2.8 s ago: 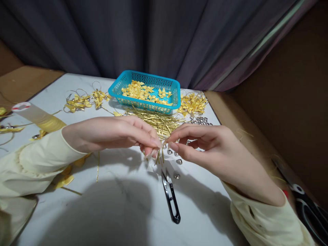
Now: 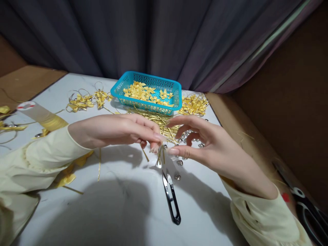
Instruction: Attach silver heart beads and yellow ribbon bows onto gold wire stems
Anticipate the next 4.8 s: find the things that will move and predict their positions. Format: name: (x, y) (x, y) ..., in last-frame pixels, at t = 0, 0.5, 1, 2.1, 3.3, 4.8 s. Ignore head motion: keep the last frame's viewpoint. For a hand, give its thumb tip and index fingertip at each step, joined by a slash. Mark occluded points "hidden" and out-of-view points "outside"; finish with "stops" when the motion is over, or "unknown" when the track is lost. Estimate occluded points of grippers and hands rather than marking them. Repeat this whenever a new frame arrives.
thin yellow thread with needle: (165, 140) (150, 132) hidden (108, 150) outside outside
left hand: (165, 139)/(156, 149) (139, 130)/(139, 138) (101, 161)/(106, 160) (109, 156)/(98, 180) outside unknown
right hand: (165, 150)/(167, 128) (210, 139)/(205, 139) (244, 155)/(242, 157) (99, 155)/(124, 149) unknown

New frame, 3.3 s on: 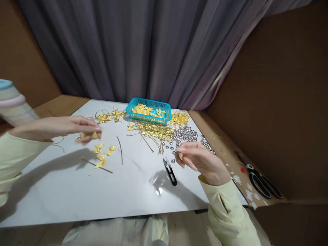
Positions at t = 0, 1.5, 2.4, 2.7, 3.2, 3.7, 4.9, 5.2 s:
thin yellow thread with needle: (174, 150) (150, 158) (150, 157) (150, 160) (155, 157) (157, 160) (156, 167) (156, 168)
left hand: (103, 132)/(98, 140) (154, 157)/(143, 169) (152, 161)/(141, 172) (152, 162)/(141, 172) (157, 168)/(143, 178) (165, 165)/(151, 177) (153, 164)/(148, 174) (150, 163)/(147, 170)
right hand: (177, 149)/(180, 159) (155, 160)/(149, 164) (158, 163)/(152, 157) (154, 163)/(151, 167) (164, 148)/(163, 148) (171, 149)/(169, 149) (157, 166)/(166, 166) (158, 167)/(166, 167)

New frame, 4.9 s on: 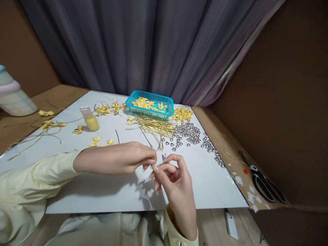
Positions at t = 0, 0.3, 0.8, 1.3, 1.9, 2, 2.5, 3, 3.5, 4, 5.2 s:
thin yellow thread with needle: (154, 165) (154, 165) (154, 165) (152, 162) (157, 158) (158, 157) (164, 159) (164, 161) (162, 161) (155, 172) (144, 175)
left hand: (151, 161)/(145, 171) (148, 159)/(144, 167) (157, 161)/(147, 169) (155, 155)/(148, 164) (146, 134)/(146, 137) (147, 137)/(148, 139) (139, 120)/(139, 124) (140, 154)/(142, 141) (132, 169)/(140, 151) (118, 206)/(128, 185) (126, 166)/(123, 174)
right hand: (155, 163)/(165, 163) (156, 164)/(164, 165) (155, 165)/(163, 163) (151, 163)/(148, 167) (159, 155)/(157, 159) (160, 155)/(159, 159) (165, 157)/(163, 160) (165, 159)/(163, 162) (166, 160)/(164, 162) (165, 161)/(164, 162) (161, 162)/(161, 163)

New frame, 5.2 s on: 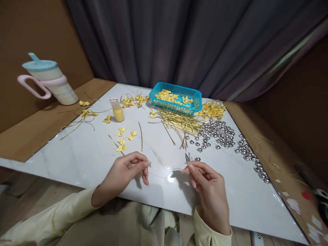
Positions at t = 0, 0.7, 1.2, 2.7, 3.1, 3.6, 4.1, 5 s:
thin yellow thread with needle: (168, 175) (177, 167) (177, 168) (175, 166) (176, 166) (175, 166) (175, 167) (181, 177)
left hand: (151, 162)/(146, 169) (169, 160)/(158, 159) (164, 160)/(162, 158) (177, 163)/(173, 166) (177, 163)/(173, 166) (176, 164)/(179, 164) (177, 164)/(176, 168) (185, 188)/(181, 190)
right hand: (188, 164)/(186, 164) (192, 166)/(188, 167) (192, 165)/(189, 167) (179, 168)/(177, 172) (179, 167)/(177, 173) (179, 168)/(178, 173) (178, 168)/(176, 170) (179, 162)/(178, 163)

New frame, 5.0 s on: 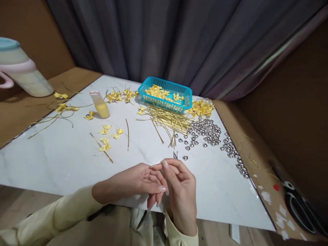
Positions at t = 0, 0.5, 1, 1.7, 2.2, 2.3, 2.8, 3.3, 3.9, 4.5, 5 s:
thin yellow thread with needle: (165, 179) (163, 177) (158, 175) (153, 160) (151, 140) (149, 136) (148, 118) (145, 120) (144, 119) (147, 124) (152, 115)
left hand: (169, 190)/(164, 192) (161, 193)/(153, 195) (155, 186)/(149, 189) (134, 162)/(135, 168) (125, 143)/(130, 148) (123, 138)/(129, 143) (119, 121)/(128, 124) (128, 117)/(137, 122) (132, 116)/(141, 121) stops
right hand: (164, 163)/(163, 164) (167, 168)/(170, 157) (164, 168)/(171, 159) (164, 158)/(164, 168) (162, 143)/(164, 165) (160, 138)/(159, 158) (164, 111)/(160, 130) (145, 122)/(146, 130) (142, 131)/(160, 123) (149, 128)/(147, 136) (160, 119)/(155, 127)

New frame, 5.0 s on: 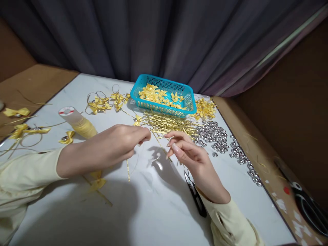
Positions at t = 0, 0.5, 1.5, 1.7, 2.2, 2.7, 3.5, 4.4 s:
thin yellow thread with needle: (158, 139) (159, 146) (162, 155) (162, 155) (162, 154) (165, 155) (162, 151) (168, 183)
left hand: (129, 143)/(143, 148) (140, 153)/(147, 161) (143, 159)/(146, 167) (144, 160)/(147, 169) (157, 162)/(164, 154) (166, 158)/(163, 158) (163, 146)/(162, 146) (165, 185)/(165, 193)
right hand: (172, 146)/(167, 159) (177, 144)/(171, 148) (174, 145)/(176, 147) (172, 145)/(175, 150) (168, 149)/(173, 146) (165, 149)/(172, 148) (170, 160)/(165, 141) (181, 171)/(183, 172)

